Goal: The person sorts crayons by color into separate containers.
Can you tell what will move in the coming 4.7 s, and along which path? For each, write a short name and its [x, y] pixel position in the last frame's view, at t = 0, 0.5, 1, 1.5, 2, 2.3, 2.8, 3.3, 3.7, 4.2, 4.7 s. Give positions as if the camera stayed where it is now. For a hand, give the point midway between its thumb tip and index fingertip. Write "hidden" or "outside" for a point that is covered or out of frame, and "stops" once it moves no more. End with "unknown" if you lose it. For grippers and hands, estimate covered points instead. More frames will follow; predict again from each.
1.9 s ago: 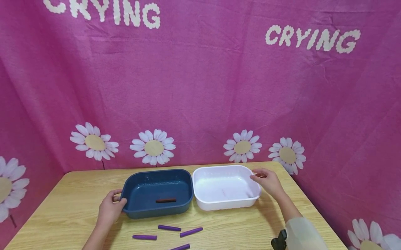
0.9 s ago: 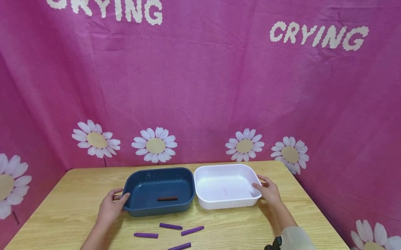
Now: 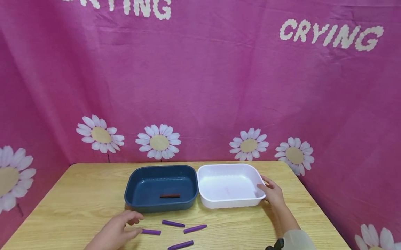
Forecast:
purple crayon: [150, 232] [150, 232] [152, 232] [154, 228] [164, 221] [170, 214] [182, 199] [192, 189] [200, 183] [209, 180] [214, 180]
left hand: [149, 220] [155, 228] [156, 229] [157, 226] [167, 220] [174, 212] [184, 197] [193, 188] [201, 184] [209, 181] [214, 180]

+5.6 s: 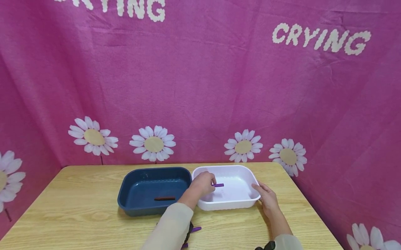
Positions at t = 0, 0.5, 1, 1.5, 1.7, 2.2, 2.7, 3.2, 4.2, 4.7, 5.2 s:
purple crayon: [217, 185] [213, 195] stops
purple crayon: [173, 227] [173, 227] [173, 227] [173, 227] [173, 227] [173, 227] [173, 227] [173, 226] [171, 225] [175, 222] [181, 212]
left hand: [216, 185] [215, 183] [217, 183] [215, 186] [212, 188] [198, 197] [184, 211] [172, 221] [169, 225] [172, 223] [178, 213]

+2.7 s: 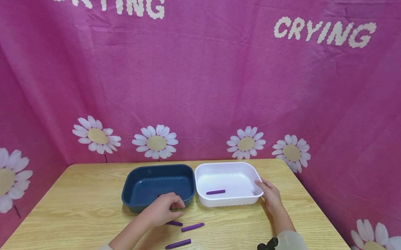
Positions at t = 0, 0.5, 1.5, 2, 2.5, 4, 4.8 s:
purple crayon: [174, 223] [174, 224] [173, 222] [177, 219] [183, 210] [203, 179] [210, 173]
left hand: [187, 208] [175, 218] [172, 222] [175, 220] [181, 210] [201, 180] [208, 174]

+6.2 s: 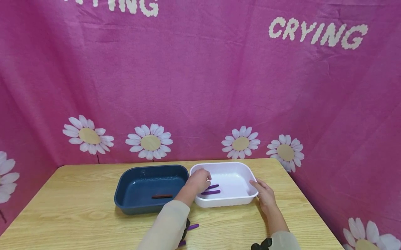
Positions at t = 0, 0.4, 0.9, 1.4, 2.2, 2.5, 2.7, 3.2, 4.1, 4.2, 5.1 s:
purple crayon: [182, 243] [182, 243] [182, 243] [182, 243] [182, 243] [182, 243] [182, 243] [175, 246] [176, 245] [176, 244] [183, 225]
left hand: [212, 179] [212, 179] [211, 181] [205, 187] [194, 202] [188, 212] [183, 220] [174, 239] [176, 242] [176, 241] [181, 223]

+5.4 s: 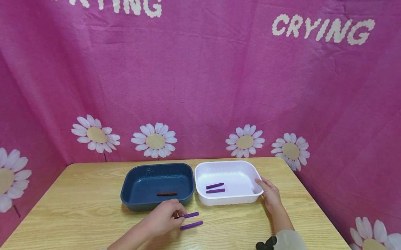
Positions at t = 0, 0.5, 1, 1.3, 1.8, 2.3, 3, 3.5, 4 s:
purple crayon: [190, 215] [197, 203] [209, 192] [213, 189] [219, 185] [223, 185] [228, 187] [226, 193] [226, 193]
left hand: [189, 214] [195, 203] [207, 192] [211, 189] [215, 185] [220, 185] [225, 186] stops

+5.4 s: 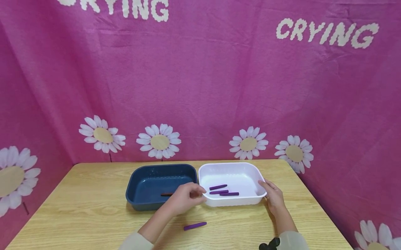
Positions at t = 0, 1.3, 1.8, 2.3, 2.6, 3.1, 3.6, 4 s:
purple crayon: [195, 226] [195, 226] [198, 226] [199, 223] [200, 218] [203, 214] [209, 209] [215, 198]
left hand: [208, 194] [196, 220] [196, 223] [196, 222] [197, 218] [199, 214] [205, 208] [210, 197]

